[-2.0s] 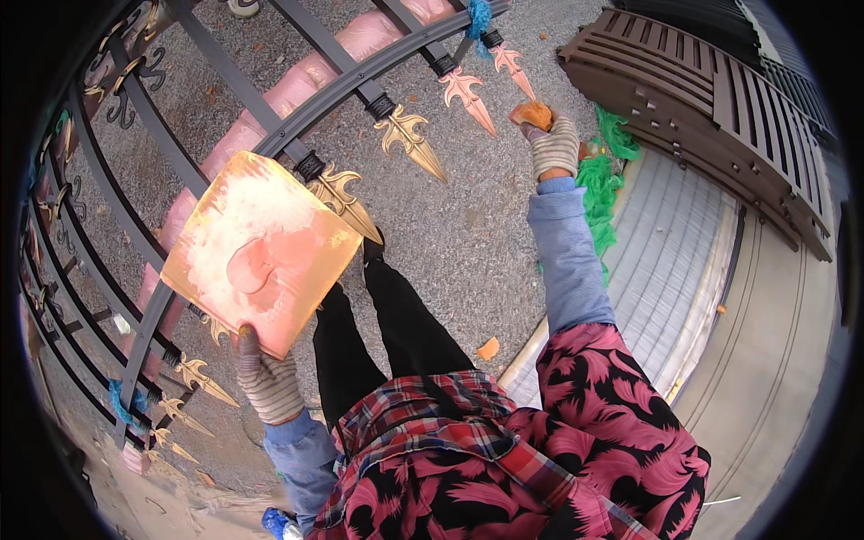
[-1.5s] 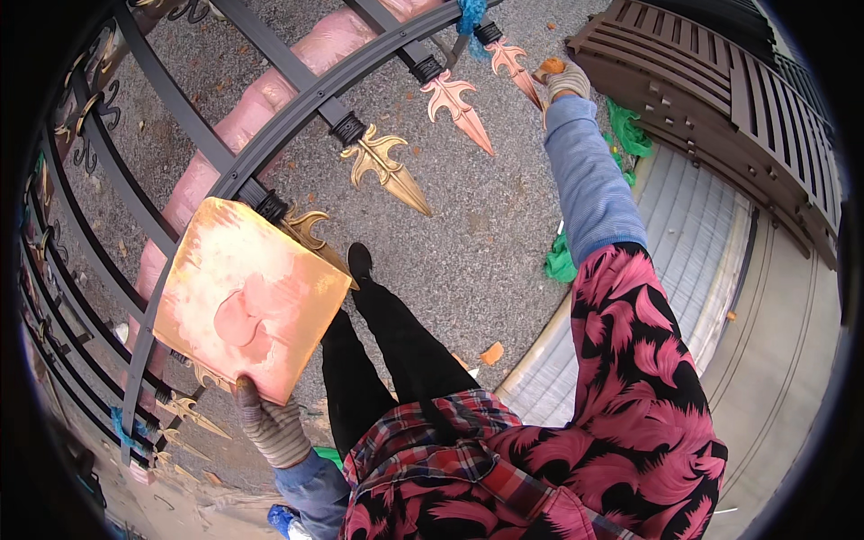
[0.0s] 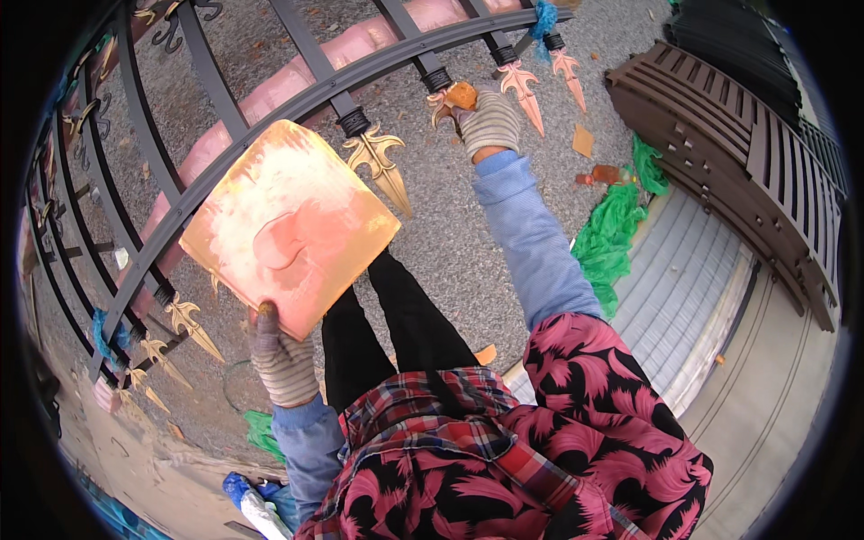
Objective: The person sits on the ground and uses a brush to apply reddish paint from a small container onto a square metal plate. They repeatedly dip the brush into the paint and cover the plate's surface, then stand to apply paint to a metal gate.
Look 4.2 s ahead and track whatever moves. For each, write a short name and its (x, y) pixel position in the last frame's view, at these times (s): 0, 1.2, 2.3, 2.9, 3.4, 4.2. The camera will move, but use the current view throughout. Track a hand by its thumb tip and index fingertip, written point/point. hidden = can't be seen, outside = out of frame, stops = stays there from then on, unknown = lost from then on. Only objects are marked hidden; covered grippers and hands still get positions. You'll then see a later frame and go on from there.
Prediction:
square paint-covered plate: (288, 227) (317, 203) (316, 200) (303, 200) (291, 212) (271, 221)
orange painting sponge: (460, 96) (444, 188) (471, 126) (473, 175) (422, 142) (441, 99)
left hand: (264, 308)/(263, 277) (283, 272)/(285, 245) (274, 274)/(273, 244) (268, 281)/(265, 253) (261, 296)/(258, 264) (246, 306)/(246, 278)
right hand: (445, 114)/(461, 98) (429, 215)/(451, 175) (469, 144)/(485, 125) (476, 194)/(480, 169) (420, 159)/(434, 133) (440, 111)/(462, 97)

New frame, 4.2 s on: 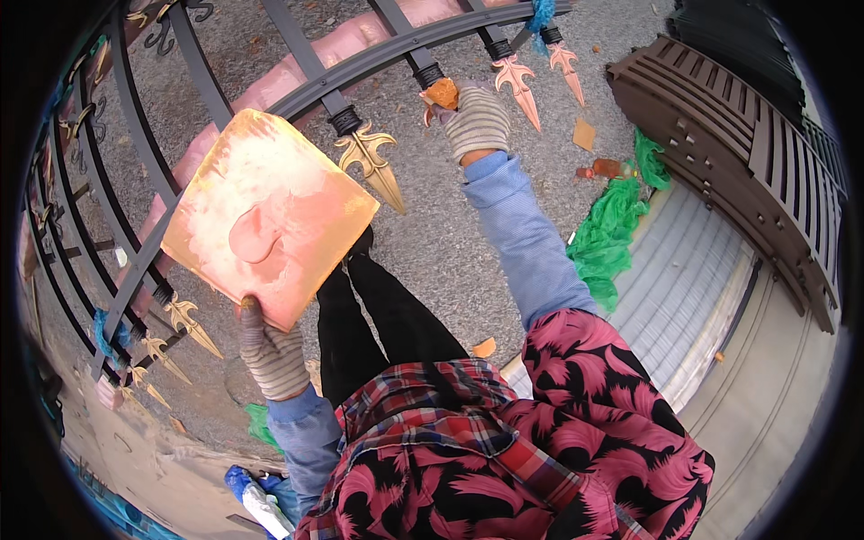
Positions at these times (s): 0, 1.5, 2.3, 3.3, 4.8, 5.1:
square paint-covered plate: (269, 217) (266, 237) (270, 244) (264, 250) (257, 259) (235, 270)
orange painting sponge: (440, 93) (476, 82) (478, 135) (475, 64) (470, 162) (381, 130)
left hand: (244, 302)/(244, 273) (240, 319)/(240, 286) (247, 328)/(246, 296) (244, 332)/(244, 301) (235, 338)/(238, 306) (217, 347)/(218, 316)
right hand: (439, 105)/(462, 91) (467, 99)/(489, 83) (471, 157)/(489, 138) (467, 78)/(482, 59) (455, 179)/(475, 156) (372, 148)/(391, 122)

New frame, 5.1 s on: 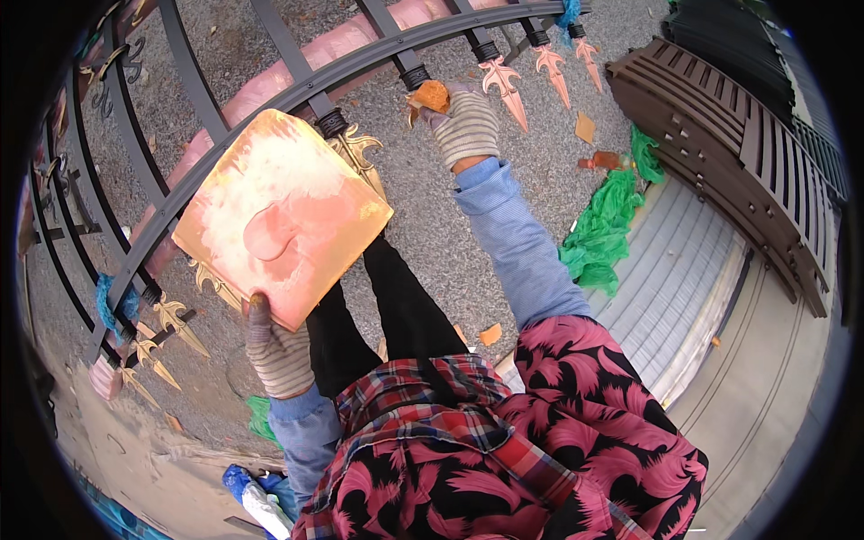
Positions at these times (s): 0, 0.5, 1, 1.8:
square paint-covered plate: (281, 217) (261, 233) (264, 223) (292, 194)
orange painting sponge: (431, 96) (425, 98) (448, 137) (462, 160)
left hand: (255, 299)/(253, 270) (237, 312)/(239, 279) (238, 303)/(243, 273) (254, 270)/(255, 239)
right hand: (421, 112)/(440, 91) (422, 109)/(438, 95) (428, 156)/(445, 130) (448, 179)/(466, 152)

